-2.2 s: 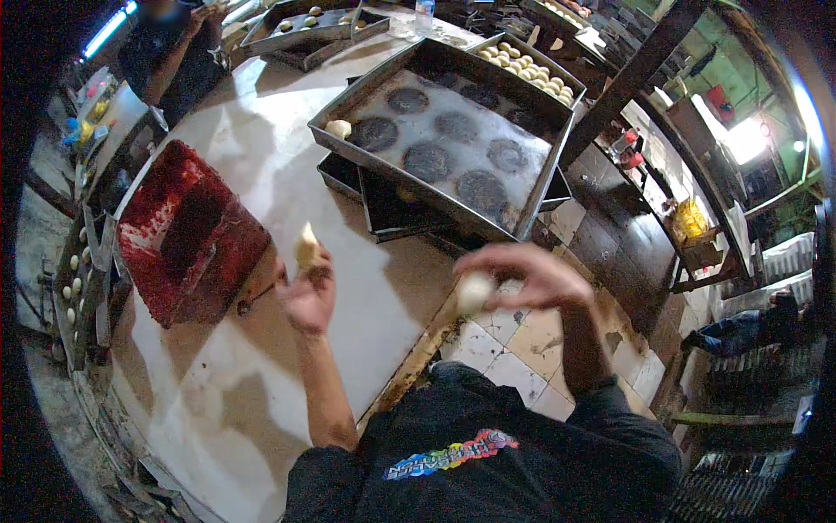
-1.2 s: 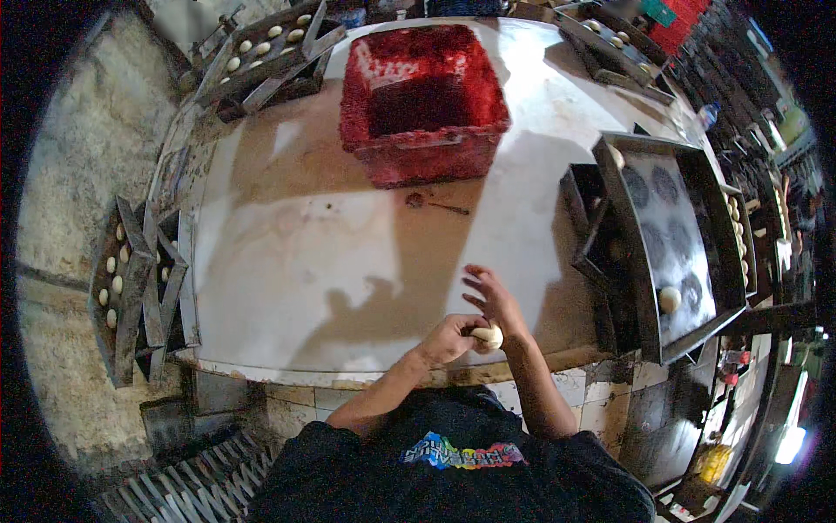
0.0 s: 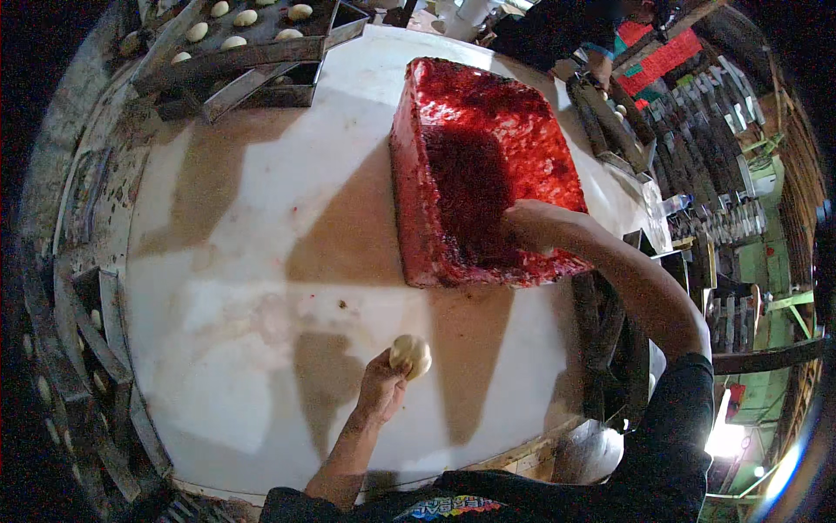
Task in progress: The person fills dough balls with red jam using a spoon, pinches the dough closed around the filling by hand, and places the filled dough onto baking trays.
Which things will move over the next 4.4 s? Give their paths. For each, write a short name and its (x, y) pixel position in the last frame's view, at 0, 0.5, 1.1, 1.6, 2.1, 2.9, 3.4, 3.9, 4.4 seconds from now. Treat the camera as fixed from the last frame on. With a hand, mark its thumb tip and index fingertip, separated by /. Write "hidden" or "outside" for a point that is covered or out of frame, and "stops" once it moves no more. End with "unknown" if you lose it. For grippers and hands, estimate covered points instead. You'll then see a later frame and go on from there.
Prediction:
metal spoon: hidden (551, 300) (458, 302) (470, 323) stops
pale dough ball: (410, 356) (509, 311) (458, 373) (445, 395) (435, 406) (453, 409) (438, 402) (465, 397) (469, 360)
left hand: (409, 363)/(409, 344) (493, 317)/(511, 309) (467, 423)/(474, 391) (454, 435)/(453, 401) (438, 432)/(447, 410) (451, 424)/(460, 412) (442, 412)/(448, 402) (469, 458)/(461, 409) (468, 418)/(467, 398)
right hand: (519, 241)/(516, 239) (574, 311)/(567, 306) (465, 311)/(462, 302) (502, 417)/(476, 407) (456, 431)/(470, 418) (465, 434)/(473, 425) (452, 428)/(459, 426) (481, 401)/(468, 388) (478, 377)/(481, 372)

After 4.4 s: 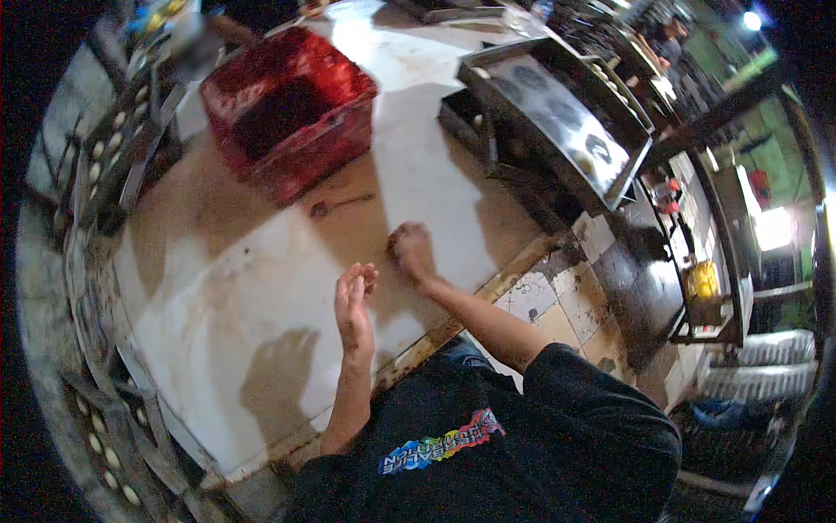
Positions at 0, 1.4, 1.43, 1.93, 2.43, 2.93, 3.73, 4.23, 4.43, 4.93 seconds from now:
metal spoon: (338, 204) (338, 204) (338, 204) (338, 204) (337, 206) (275, 107) (325, 108) (337, 176) (341, 190) (338, 195)
pale dough ball: (396, 246) (604, 148) stops
pale dough ball: hidden (424, 117) (413, 135) (392, 275) (357, 276) (326, 261) (318, 189) (315, 201) (313, 218) (353, 243)
left hand: (356, 279)/(359, 265) (407, 119)/(412, 104) (397, 140)/(402, 126) (402, 279)/(392, 266) (338, 292)/(357, 271) (309, 274)/(322, 258) (301, 195)/(311, 185) (288, 214)/(307, 197) (292, 234)/(301, 212) (349, 246)/(343, 227)
right hand: (398, 252)/(398, 246) (600, 156)/(595, 133) (602, 152)/(599, 125) (396, 242)/(374, 237) (364, 199)/(360, 195) (310, 92)/(311, 94) (354, 88)/(345, 95) (364, 175)/(349, 169) (361, 185)/(354, 185) (385, 215)/(366, 232)

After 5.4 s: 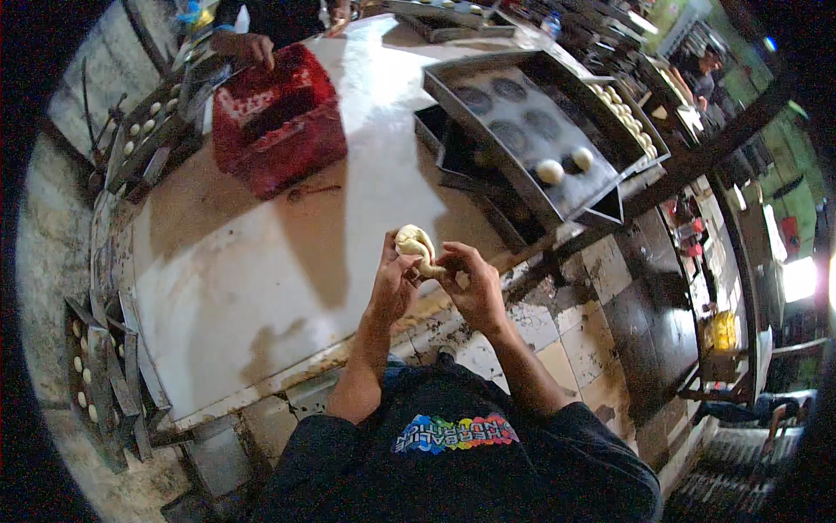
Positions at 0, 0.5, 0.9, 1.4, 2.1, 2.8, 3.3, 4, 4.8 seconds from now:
pale dough ball: (417, 248) (499, 292) (443, 292) (381, 265) (388, 224) (492, 199) (594, 179) (606, 145) (606, 145)
left hand: (418, 257)/(413, 231) (490, 302)/(494, 281) (439, 291)/(434, 275) (384, 275)/(376, 252) (287, 259)/(290, 246) (317, 241)/(316, 233) (370, 232)/(359, 227) (391, 248)/(378, 244) (450, 264)/(425, 263)
right hand: (442, 275)/(452, 240) (506, 301)/(515, 291) (460, 309)/(460, 295) (395, 260)/(399, 249) (381, 230)/(388, 217) (383, 286)/(375, 268) (599, 196)/(590, 166) (608, 123)/(607, 119) (624, 152)/(620, 150)

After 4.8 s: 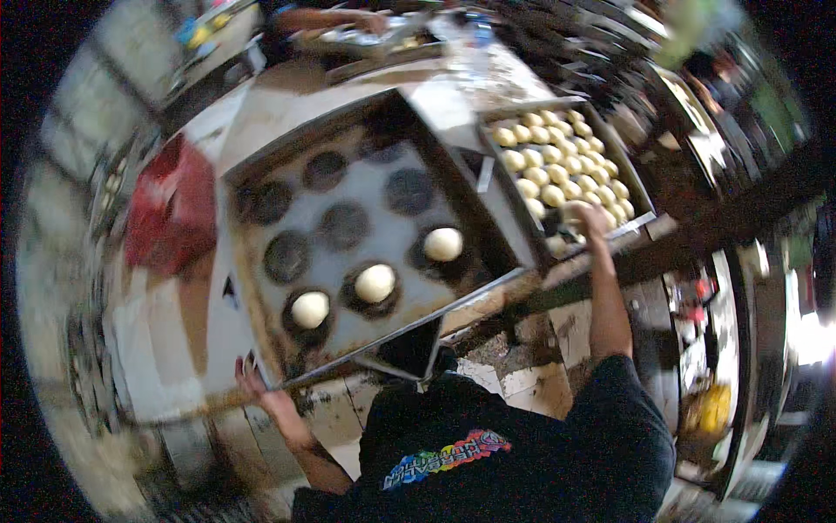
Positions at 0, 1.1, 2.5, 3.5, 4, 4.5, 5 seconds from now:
metal spoon: (196, 275) (196, 275) (186, 284) (172, 219) (180, 264) (189, 283) (193, 281)
pale dough ball: hidden (236, 385) (194, 341) (168, 275) (160, 280) (161, 321) (191, 336)
left hand: (245, 370)/(237, 361) (244, 377)/(260, 371) (189, 334)/(200, 337) (166, 283)/(171, 272) (158, 292)/(163, 276) (157, 328)/(163, 313) (184, 338)/(193, 332)
right hand: (574, 212)/(573, 207) (222, 412)/(210, 364) (198, 287)/(192, 278) (167, 209)/(170, 210) (181, 268)/(178, 265) (183, 293)/(189, 296) (199, 358)/(199, 334)

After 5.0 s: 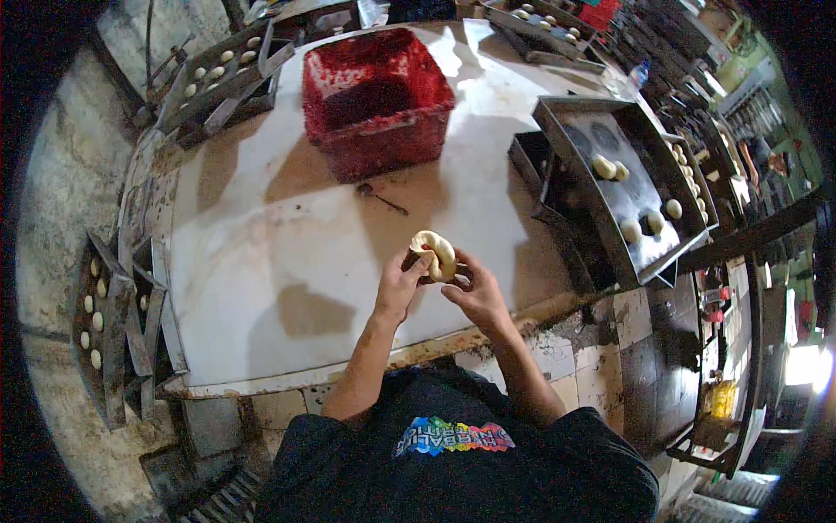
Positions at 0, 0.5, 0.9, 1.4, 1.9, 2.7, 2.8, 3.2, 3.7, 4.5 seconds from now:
pale dough ball: (434, 255) (471, 320) (436, 305) (379, 300) (372, 288) (392, 292) (397, 286) (430, 284) hidden hidden
pale dough ball: (604, 167) (604, 167) (604, 167) (604, 167) (604, 167) (604, 167) (604, 167) (604, 167) (604, 167) (591, 133)
left hand: (429, 255)/(434, 250) (465, 321)/(482, 306) (428, 303)/(431, 294) (369, 295)/(380, 284) (367, 283)/(375, 276) (384, 294)/(394, 283) (386, 294)/(394, 278) (363, 293)/(378, 261) (394, 244)/(402, 230) (591, 137)/(587, 128)
right hand: (445, 285)/(449, 253) (475, 321)/(484, 306) (438, 314)/(446, 305) (388, 298)/(394, 297) (374, 301)/(374, 286) (392, 291)/(401, 282) (401, 288)/(408, 280) (441, 273)/(438, 269) (439, 255)/(444, 246) (449, 320)/(440, 301)

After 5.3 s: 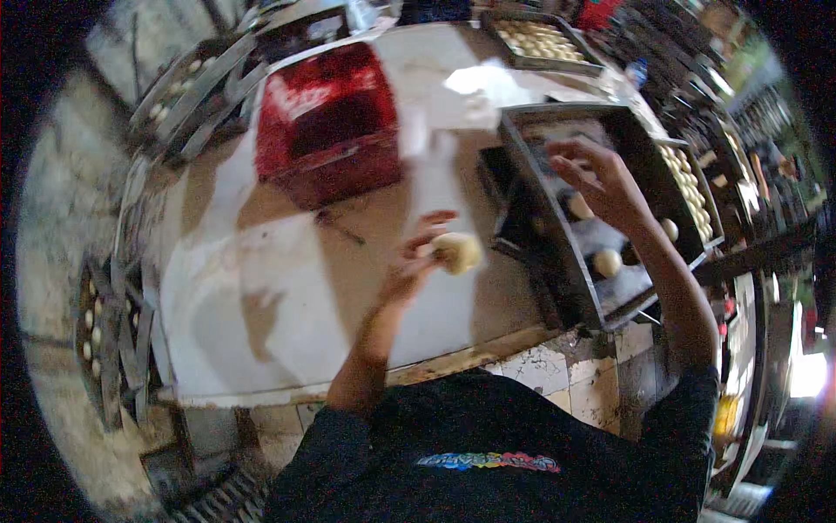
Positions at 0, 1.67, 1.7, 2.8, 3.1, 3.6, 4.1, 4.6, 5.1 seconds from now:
metal spoon: (338, 228) hidden hidden (340, 177) (364, 216) (357, 224) stops
pale dough ball: (455, 252) (305, 247) (310, 242) (280, 215) (279, 237) (297, 257) (329, 281) (405, 347) (439, 367)
left hand: (455, 248)/(457, 234) (302, 249)/(310, 240) (307, 244)/(315, 235) (274, 227)/(286, 207) (279, 245)/(283, 221) (284, 258)/(300, 241) (322, 279)/(327, 264) (398, 349)/(411, 329) (434, 363)/(440, 350)
right hand: (556, 170)/(551, 158) (379, 149)/(380, 148) (379, 145)/(380, 145) (363, 205)/(349, 188) (370, 222)/(369, 217) (328, 241)/(320, 243) (342, 302)/(342, 271) (412, 343)/(423, 336) (444, 379)/(448, 367)

